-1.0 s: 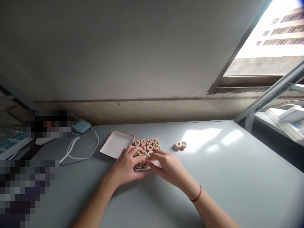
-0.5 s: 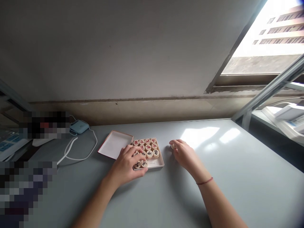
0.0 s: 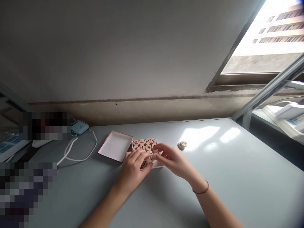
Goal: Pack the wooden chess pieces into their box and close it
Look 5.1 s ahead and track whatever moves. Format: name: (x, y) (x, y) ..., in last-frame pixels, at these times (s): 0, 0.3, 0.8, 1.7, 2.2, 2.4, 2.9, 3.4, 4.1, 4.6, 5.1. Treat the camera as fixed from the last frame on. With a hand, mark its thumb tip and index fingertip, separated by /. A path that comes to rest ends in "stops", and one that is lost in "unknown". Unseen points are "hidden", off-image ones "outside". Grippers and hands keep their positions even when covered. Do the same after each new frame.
Chinese chess box lid: (115, 146) (115, 146) (115, 146) (115, 146) (115, 146) (115, 146) (115, 146) (115, 146) (115, 146) (124, 128) (143, 140)
pair of round wooden chess pieces: (155, 156) (159, 152) (161, 153) (152, 162) stops
pair of round wooden chess pieces: (182, 146) (182, 146) (182, 146) (181, 145) (163, 152) (165, 149) (168, 148) (162, 160) (159, 159) stops
left hand: (150, 161)/(152, 158) (151, 164)/(152, 167) (153, 169)/(156, 161) (151, 169)/(154, 159) (160, 160)/(164, 147) (157, 157)/(161, 155) (159, 164)/(159, 165) (155, 168)/(155, 161) (143, 146)/(141, 145) (122, 134)/(124, 135) (126, 136)/(126, 130)
right hand: (154, 155)/(153, 153) (158, 149)/(157, 147) (161, 157)/(155, 153) (182, 147)/(178, 140) (162, 154)/(158, 152) (164, 150)/(162, 149) (165, 152)/(163, 149) (163, 165)/(162, 161) (159, 157)/(159, 159) (161, 148)/(160, 149) (159, 146)/(158, 134)

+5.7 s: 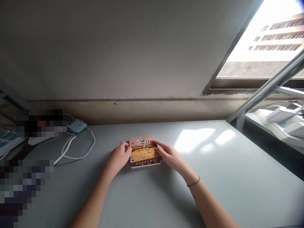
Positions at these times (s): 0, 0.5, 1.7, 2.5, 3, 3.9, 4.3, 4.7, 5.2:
left hand: (129, 148)/(130, 150) (134, 152)/(129, 164) (126, 135)/(126, 140) (127, 137)/(126, 142) (127, 138)/(126, 142) (127, 138)/(127, 142) (127, 138)/(127, 142) (128, 136)/(130, 134) (154, 160)/(148, 137)
right hand: (157, 148)/(152, 142) (156, 158)/(152, 146) (160, 133)/(160, 139) (160, 137)/(161, 141) (159, 137)/(161, 142) (159, 137)/(161, 142) (159, 137)/(161, 142) (159, 138)/(162, 144) (156, 140)/(157, 150)

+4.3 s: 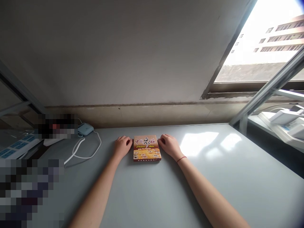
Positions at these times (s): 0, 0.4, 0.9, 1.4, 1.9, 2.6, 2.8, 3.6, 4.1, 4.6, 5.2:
Chinese chess box lid: (146, 148) (146, 148) (146, 147) (146, 148) (131, 132) (119, 148) (113, 152) stops
box tray of chess pieces: hidden hidden hidden hidden (146, 148) (146, 148) (146, 148) (141, 153) stops
round wooden chess piece: hidden hidden hidden hidden hidden hidden hidden hidden hidden (152, 131) (156, 136)
left hand: (130, 140)/(130, 144) (131, 137)/(133, 137) (156, 160)/(150, 139) (153, 161)/(152, 141) (134, 136)/(133, 129) (112, 141)/(111, 141) (128, 142)/(131, 134) (132, 141)/(132, 142) (132, 142)/(133, 144) (138, 135)/(139, 136) (131, 142)/(131, 145)
right hand: (161, 139)/(163, 144) (161, 140)/(163, 146) (157, 142)/(158, 151) (157, 141)/(156, 142) (159, 143)/(157, 146) (157, 146)/(155, 150) (157, 146)/(154, 150) (154, 150)/(151, 154) (154, 146)/(152, 148) (152, 134)/(150, 130) (156, 137)/(154, 135)

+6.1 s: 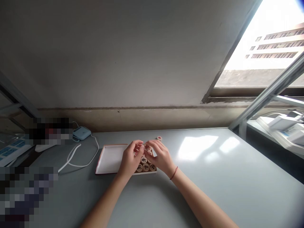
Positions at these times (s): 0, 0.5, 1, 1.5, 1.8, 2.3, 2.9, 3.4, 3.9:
round wooden chess piece: (144, 146) (159, 138) (155, 134) stops
round wooden chess piece: hidden hidden hidden hidden hidden hidden (142, 146) (164, 134) (161, 137)
left hand: (143, 146)/(143, 145) (140, 145)/(141, 143) (135, 144)/(137, 143) (133, 146)/(136, 146) (132, 147)/(133, 150) (136, 148)/(135, 152) (139, 145)/(139, 146) (136, 142)/(135, 141) (141, 146)/(138, 141)
right hand: (147, 149)/(144, 145) (160, 140)/(159, 138) (157, 135)/(155, 134) (157, 137)/(155, 135) (158, 138)/(156, 136) (150, 140)/(149, 138) (146, 150)/(145, 141) (164, 136)/(163, 137) (160, 140)/(157, 134)

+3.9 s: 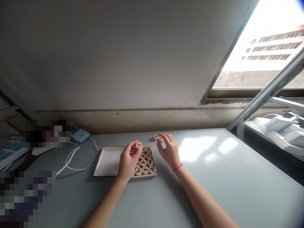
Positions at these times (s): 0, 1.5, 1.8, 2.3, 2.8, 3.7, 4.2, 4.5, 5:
round wooden chess piece: (139, 145) (161, 137) stops
round wooden chess piece: hidden hidden hidden hidden hidden (138, 146) (142, 149) (157, 138) (165, 137)
left hand: (141, 148)/(138, 143) (139, 150)/(142, 149) (138, 150)/(141, 150) (142, 148)/(141, 153) (143, 149)/(145, 148) (139, 148)/(139, 142) (143, 152)/(145, 145) (145, 153)/(147, 144) (142, 152)/(146, 146)
right hand: (159, 142)/(156, 136) (163, 140)/(163, 140) (163, 139)/(162, 139) (153, 144)/(152, 146) (153, 143)/(152, 146) (168, 141)/(166, 142) (145, 150)/(144, 148) (157, 141)/(156, 136) (167, 140)/(166, 138)

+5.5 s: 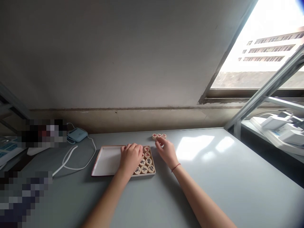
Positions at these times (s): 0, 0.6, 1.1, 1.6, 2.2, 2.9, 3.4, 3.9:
round wooden chess piece: hidden hidden (144, 145) (170, 133) (169, 135) (169, 138) hidden hidden
round wooden chess piece: hidden hidden hidden hidden (144, 146) (174, 134) (170, 135) (170, 136)
left hand: (140, 148)/(142, 151) (147, 150)/(151, 149) (141, 145)/(145, 143) (148, 149)/(151, 149) (143, 146)/(142, 148) (141, 143)/(141, 143) stops
right hand: (158, 141)/(155, 143) (152, 143)/(150, 148) (147, 149)/(144, 143) (169, 135)/(169, 133) (162, 140)/(159, 136) (171, 135)/(171, 134) (170, 138)/(168, 136) (169, 138)/(169, 135)

